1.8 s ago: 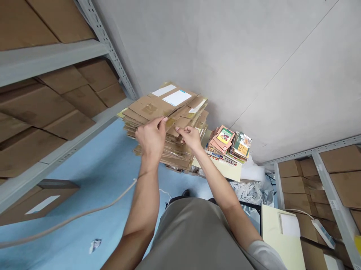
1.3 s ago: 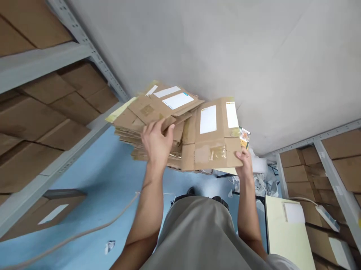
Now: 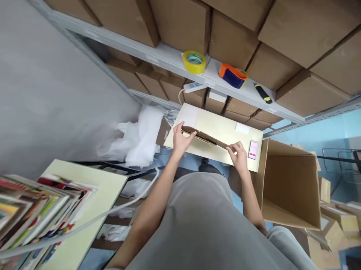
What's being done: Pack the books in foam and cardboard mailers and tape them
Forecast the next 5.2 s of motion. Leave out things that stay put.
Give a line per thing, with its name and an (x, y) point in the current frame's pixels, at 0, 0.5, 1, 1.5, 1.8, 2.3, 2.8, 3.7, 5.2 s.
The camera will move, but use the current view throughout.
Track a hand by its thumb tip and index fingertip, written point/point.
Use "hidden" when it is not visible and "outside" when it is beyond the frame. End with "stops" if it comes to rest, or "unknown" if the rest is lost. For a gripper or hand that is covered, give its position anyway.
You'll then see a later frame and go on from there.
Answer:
small cardboard mailer box: (205, 138) (218, 135) (217, 139) (220, 140) (217, 138) (216, 143) (216, 143) (216, 142) (220, 137)
left hand: (194, 132)/(186, 121) (201, 126)/(201, 126) (200, 130)/(199, 129) (204, 138)/(205, 137) (213, 145)/(210, 136) (205, 145)/(205, 140) (205, 146)/(205, 131) (204, 137)/(203, 136) (224, 88)/(224, 92)
right hand: (227, 146)/(226, 149) (236, 138)/(234, 140) (233, 145)/(231, 149) (236, 141)/(236, 142) (228, 142)/(231, 139) (226, 150)/(225, 148) (229, 149)/(232, 137) (232, 142)/(230, 141) (230, 79)/(234, 74)

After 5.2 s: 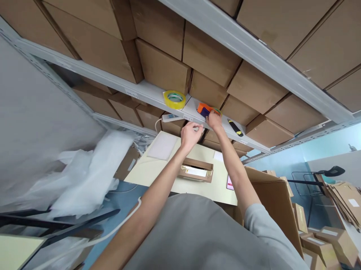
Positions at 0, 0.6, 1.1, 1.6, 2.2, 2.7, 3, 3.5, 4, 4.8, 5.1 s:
orange and blue tape dispenser: (208, 112) (199, 157) (202, 166) (201, 170) (201, 174) (206, 180) (212, 167) (207, 167) (207, 167) (207, 167) (204, 167)
left hand: (201, 125)/(201, 128) (192, 168)/(193, 166) (195, 173)/(194, 172) (200, 163)/(196, 164) (199, 164)/(194, 167) (186, 164)/(183, 166) (182, 162)/(178, 166) (180, 165)/(178, 168) (180, 169)/(177, 166) (181, 165)/(180, 164) (185, 161)/(180, 155)
right hand: (208, 116)/(212, 112) (198, 163)/(197, 160) (195, 171)/(194, 169) (198, 182)/(197, 173) (200, 180)/(201, 181) (205, 183)/(210, 188) (210, 170)/(217, 173) (204, 171)/(214, 173) (203, 172)/(213, 173) (200, 172)/(208, 175) (196, 173)/(206, 175)

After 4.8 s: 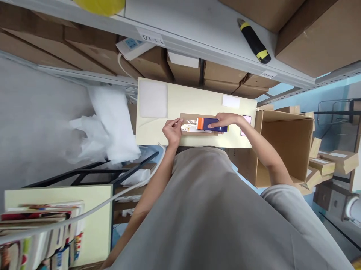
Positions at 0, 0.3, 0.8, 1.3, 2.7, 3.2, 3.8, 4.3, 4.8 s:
small cardboard mailer box: (197, 124) (198, 124) (199, 125) (201, 126) (197, 125) (198, 123) (195, 108) (194, 120) (194, 120)
orange and blue tape dispenser: (212, 124) (208, 126) (212, 127) (243, 132) (232, 126) stops
left hand: (181, 120)/(180, 119) (184, 116)/(176, 108) (183, 116)/(184, 110) (186, 116)/(184, 109) (183, 125)/(178, 120) (186, 124)/(180, 119) (173, 128)/(173, 123) (174, 121)/(173, 116) (170, 124)/(168, 118)
right hand: (203, 132)/(215, 131) (199, 134)/(212, 132) (203, 135)/(214, 134) (236, 138)/(245, 139) (210, 126)/(213, 123) (212, 123)/(215, 120) (216, 125)/(215, 123) (217, 117)/(213, 117) (215, 127)/(215, 131)

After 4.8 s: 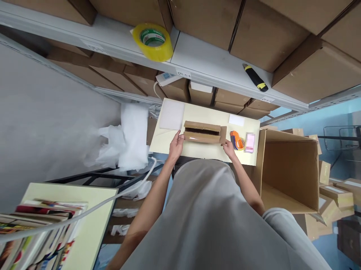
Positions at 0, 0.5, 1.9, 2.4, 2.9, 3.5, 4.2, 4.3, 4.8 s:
small cardboard mailer box: (203, 133) (202, 134) (202, 136) (204, 138) (204, 138) (204, 138) (201, 144) stops
white foam-wrapped book: (171, 116) (171, 116) (171, 116) (171, 115) (168, 115) (183, 103) (214, 119) (210, 118) (203, 128)
left hand: (183, 135)/(181, 130) (187, 135)/(185, 138) (173, 132)/(166, 126) (163, 127)/(160, 128) (164, 125)/(160, 125) (167, 111)/(165, 119) (200, 122)/(203, 125) (193, 117)/(197, 121) (188, 124)/(190, 123)
right hand: (221, 140)/(221, 144) (214, 137)/(211, 139) (196, 121)/(190, 121) (170, 120)/(180, 120) (170, 122)/(178, 120) (186, 107)/(190, 106) (217, 123)/(222, 122) (213, 123)/(218, 120) (207, 131)/(207, 127)

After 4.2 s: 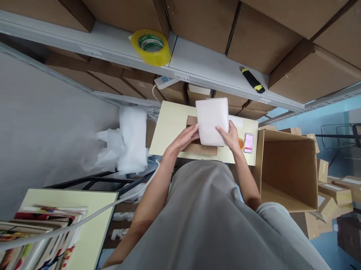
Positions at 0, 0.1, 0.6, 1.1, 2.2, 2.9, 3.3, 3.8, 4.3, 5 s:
small cardboard mailer box: (200, 146) (200, 143) (200, 143) (201, 138) (202, 138) (207, 135) (207, 138) (207, 137) (209, 138) (201, 135)
orange and blue tape dispenser: (241, 143) (241, 143) (241, 143) (241, 143) (241, 143) (241, 143) (241, 143) (241, 143) (236, 141) (223, 128)
white foam-wrapped book: (213, 121) (208, 120) (202, 130) (197, 137) (203, 136) (203, 136) hidden hidden hidden hidden
left hand: (199, 124)/(202, 127) (192, 120)/(195, 123) (187, 127)/(189, 125) (185, 134)/(184, 130) (189, 138)/(187, 131) (193, 137)/(189, 120) (191, 136)/(193, 134) (191, 136)/(192, 135) (196, 133)/(199, 133) (215, 141)/(215, 138)
right hand: (216, 125)/(220, 123) (212, 125)/(217, 122) (206, 133)/(205, 129) (203, 139)/(201, 134) (208, 153)/(212, 138) (219, 136)/(225, 122) (223, 137)/(221, 137) (224, 137)/(223, 137) (230, 142)/(231, 138) (220, 136)/(219, 130)

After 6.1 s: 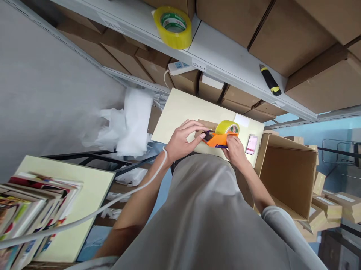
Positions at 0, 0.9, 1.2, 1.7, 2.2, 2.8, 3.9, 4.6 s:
small cardboard mailer box: (208, 128) (208, 128) (208, 128) (208, 128) (208, 128) (208, 128) (208, 128) (220, 135)
orange and blue tape dispenser: (222, 136) (222, 139) (222, 141) (218, 142) (219, 133) (216, 131) (223, 135) (249, 142)
left hand: (205, 134)/(209, 131) (201, 138)/(206, 139) (207, 139)/(206, 139) (197, 133)/(195, 135) (196, 125)/(190, 128) (197, 126)/(193, 129) (204, 132)/(199, 132) (203, 132)/(200, 132)
right hand: (221, 145)/(218, 140) (224, 146)/(219, 142) (222, 149)/(218, 143) (218, 152)/(223, 148) (218, 133)/(227, 137) (213, 133)/(220, 135) (216, 138)/(225, 139) (241, 143)/(251, 143)

